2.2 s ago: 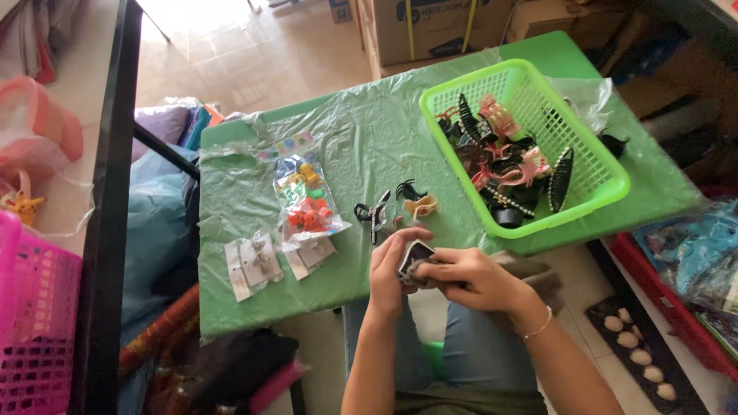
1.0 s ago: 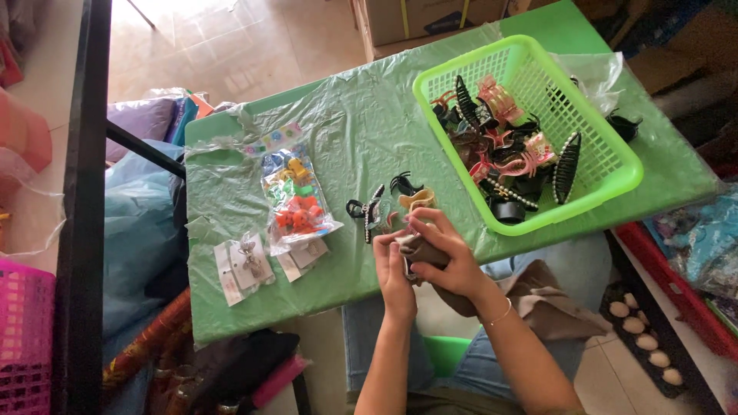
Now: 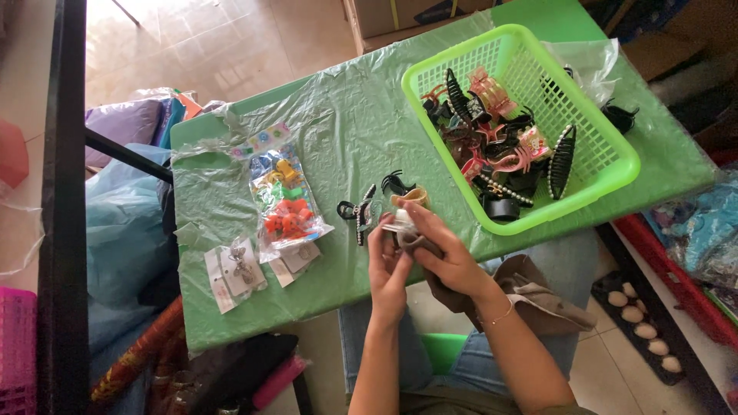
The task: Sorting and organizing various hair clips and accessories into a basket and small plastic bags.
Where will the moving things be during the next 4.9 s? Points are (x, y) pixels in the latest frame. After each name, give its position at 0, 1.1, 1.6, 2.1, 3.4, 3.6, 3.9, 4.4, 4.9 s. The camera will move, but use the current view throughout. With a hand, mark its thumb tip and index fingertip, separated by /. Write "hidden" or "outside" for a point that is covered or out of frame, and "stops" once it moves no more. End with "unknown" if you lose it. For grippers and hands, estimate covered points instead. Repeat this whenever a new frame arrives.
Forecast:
brown cloth: (455, 300) (459, 298) (448, 303) (446, 303) (451, 302) (449, 301) (450, 302) (448, 301) (519, 292)
white and black claw clip: (400, 228) (411, 242) (410, 255) (396, 255) (403, 250) (407, 254) (398, 247) (384, 253) (417, 258)
left hand: (406, 250)/(387, 216) (404, 261)/(395, 231) (397, 265)/(404, 253) (387, 262)/(379, 249) (373, 248)/(374, 222) (396, 252)/(401, 239) (398, 259)/(380, 226) (363, 264)/(383, 229) (399, 258)/(411, 241)
right hand: (417, 255)/(400, 215) (441, 236)/(417, 215) (419, 241)/(411, 237) (408, 254)/(398, 241) (425, 250)/(412, 229) (424, 247)/(413, 232) (421, 246)/(411, 231) (420, 259)/(414, 249) (411, 288)/(403, 227)

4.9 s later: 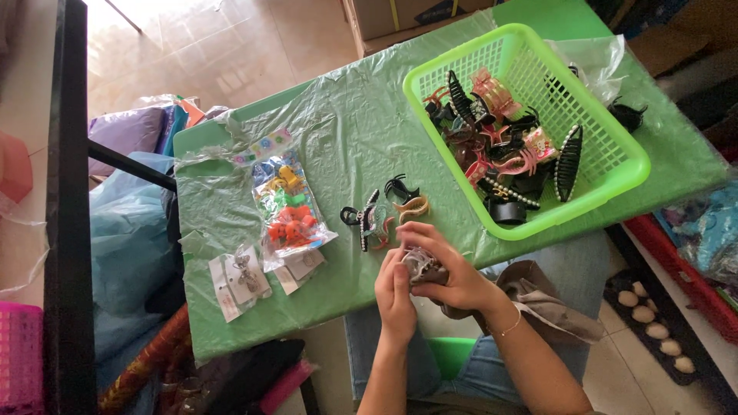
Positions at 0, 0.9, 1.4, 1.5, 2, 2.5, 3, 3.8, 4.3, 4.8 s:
brown cloth: (521, 297) (532, 306) (531, 308) (531, 309) (520, 301) (519, 301) (524, 302) (450, 300) (453, 293) (551, 274)
white and black claw clip: (417, 264) (429, 254) (430, 258) (427, 258) (428, 264) (428, 250) (425, 255) (406, 235) (399, 234) (399, 234)
left hand: (399, 264)/(412, 247) (417, 272)/(424, 248) (437, 281)/(427, 251) (430, 278)/(422, 250) (402, 266)/(435, 262) (432, 266)/(420, 245) (410, 265)/(414, 260) (410, 254)/(398, 251) (423, 248)/(418, 245) (555, 181)/(544, 167)
right hand: (412, 294)/(403, 233) (426, 275)/(432, 236) (436, 272)/(433, 237) (437, 273)/(431, 237) (423, 279)/(424, 242) (444, 259)/(444, 213) (439, 250)/(428, 228) (451, 231)/(443, 226) (445, 234)/(433, 228) (652, 198)/(621, 187)

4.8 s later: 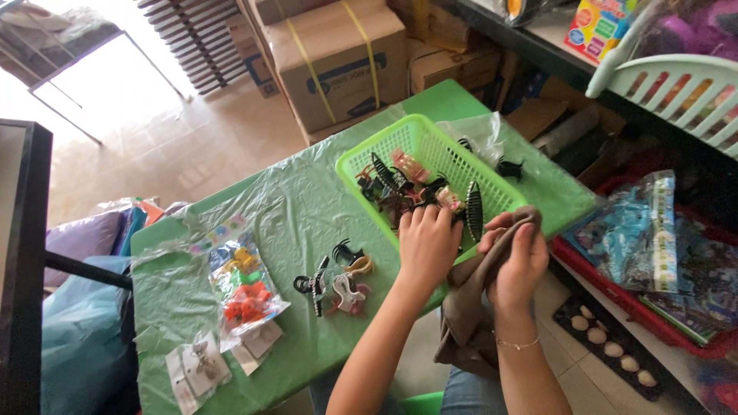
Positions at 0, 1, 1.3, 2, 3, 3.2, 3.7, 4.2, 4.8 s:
brown cloth: (470, 300) (468, 304) (469, 305) (469, 311) (388, 378) (383, 373) (394, 384) (394, 361) (386, 377)
gold translucent claw clip: (447, 199) (469, 207) (475, 209) hidden (366, 330) (363, 322) (375, 333) (327, 330) (373, 325)
left hand: (459, 220)/(449, 210) (459, 209)/(454, 210) (455, 209)/(456, 201) (469, 209)/(474, 198) (356, 324)/(360, 319) (370, 329)/(363, 315) (398, 348)/(372, 318) (326, 334)/(322, 319) (343, 329)/(371, 320)
right hand: (526, 224)/(505, 218) (519, 213)/(495, 210) (510, 206)/(487, 207) (515, 211)/(493, 212) (367, 312)/(356, 308) (374, 309)/(358, 295) (389, 309)/(374, 315) (407, 326)/(397, 308) (368, 354)/(369, 307)

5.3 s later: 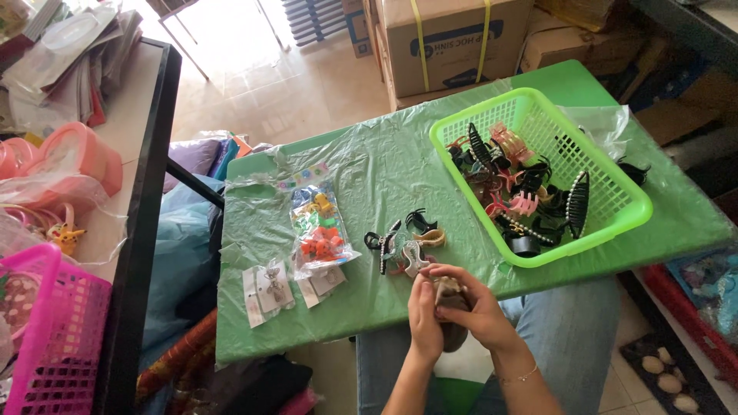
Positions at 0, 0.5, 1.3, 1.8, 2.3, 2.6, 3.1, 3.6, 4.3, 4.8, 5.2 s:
gold translucent claw clip: (446, 289) (441, 296) (431, 302) (437, 300) (426, 273) (430, 276) (450, 265) (451, 275) (453, 273) (460, 275) (454, 280)
left hand: (422, 281)/(440, 273) (427, 282)/(441, 275) (418, 283)/(432, 270) (421, 283)/(434, 288) (420, 275)/(426, 262) (442, 282)/(428, 269) (448, 300)/(446, 259) (447, 297)/(446, 264) (452, 296)/(450, 266) (454, 303)/(455, 273) (447, 298)/(441, 270)
right hand: (435, 313)/(431, 274) (444, 289)/(435, 270) (438, 303)/(428, 279) (444, 293)/(429, 271) (459, 280)/(464, 269) (438, 308)/(439, 292) (448, 281)/(463, 268) (453, 278)/(442, 248) (461, 273)/(452, 245) (451, 284)/(448, 257) (463, 282)/(450, 246)

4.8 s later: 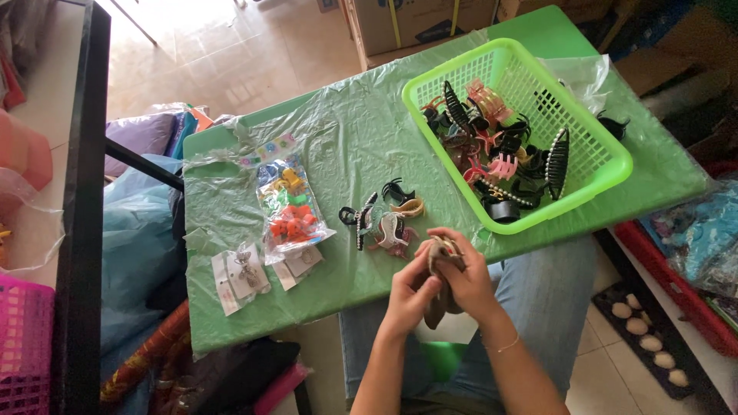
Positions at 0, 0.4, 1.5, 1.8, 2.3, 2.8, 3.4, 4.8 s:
brown cloth: (442, 296) (442, 296) (459, 272) (488, 255) (551, 225) (534, 243) (534, 238) (442, 268)
gold translucent claw clip: (443, 250) (437, 256) (401, 196) (399, 198) stops
pink claw clip: (502, 166) (502, 166) (502, 166) (502, 166) (503, 161) (503, 155) (469, 158) (438, 241)
black clip with round rhinestone ornament: hidden hidden hidden hidden hidden (511, 149) (511, 165) (511, 165)
left hand: (438, 280)/(437, 248) (430, 276)/(423, 247) (400, 213)/(387, 193) (421, 205)/(409, 181) (517, 167)/(492, 163) (523, 170)/(505, 147) (462, 150)/(469, 139) (416, 240)/(431, 240)
right hand: (434, 261)/(430, 234) (446, 259)/(432, 222) (497, 218)/(469, 208) (533, 200)/(503, 191) (634, 126)/(605, 117) (524, 154)/(522, 150) (549, 158)/(556, 149) (422, 257)/(427, 230)

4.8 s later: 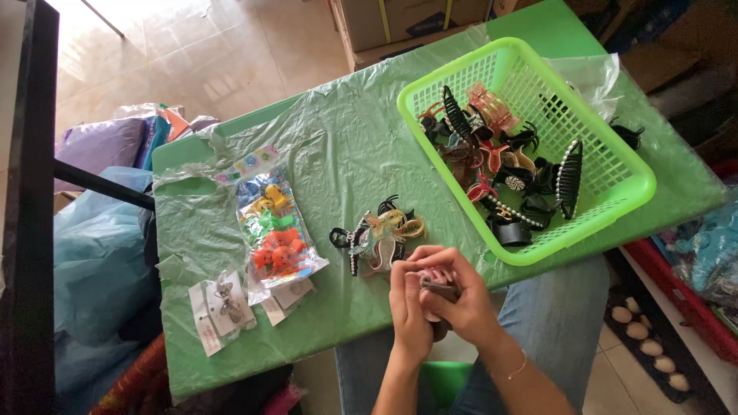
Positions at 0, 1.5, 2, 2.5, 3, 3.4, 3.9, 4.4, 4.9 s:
brown cloth: (439, 311) (440, 321) (433, 323) (435, 340) (437, 335) (441, 334) (437, 348) (457, 361) (441, 336)
pink claw clip: (434, 278) (408, 288) (416, 289) (414, 310) (411, 297) (412, 303) (413, 323) (411, 327) (395, 277)
left hand: (409, 273)/(426, 272) (382, 277)/(399, 263) (404, 295)/(411, 268) (410, 308)/(414, 286) (383, 304)/(397, 279) (376, 299)/(397, 277) (394, 301)/(394, 281) (395, 304)/(379, 277) (394, 290)/(408, 274)
right hand: (417, 298)/(422, 266) (430, 295)/(438, 281) (435, 306)/(434, 285) (438, 291)/(424, 295) (459, 305)/(446, 291) (463, 298)/(449, 289) (430, 312)/(418, 312) (426, 319)/(411, 316) (420, 301)/(428, 292)

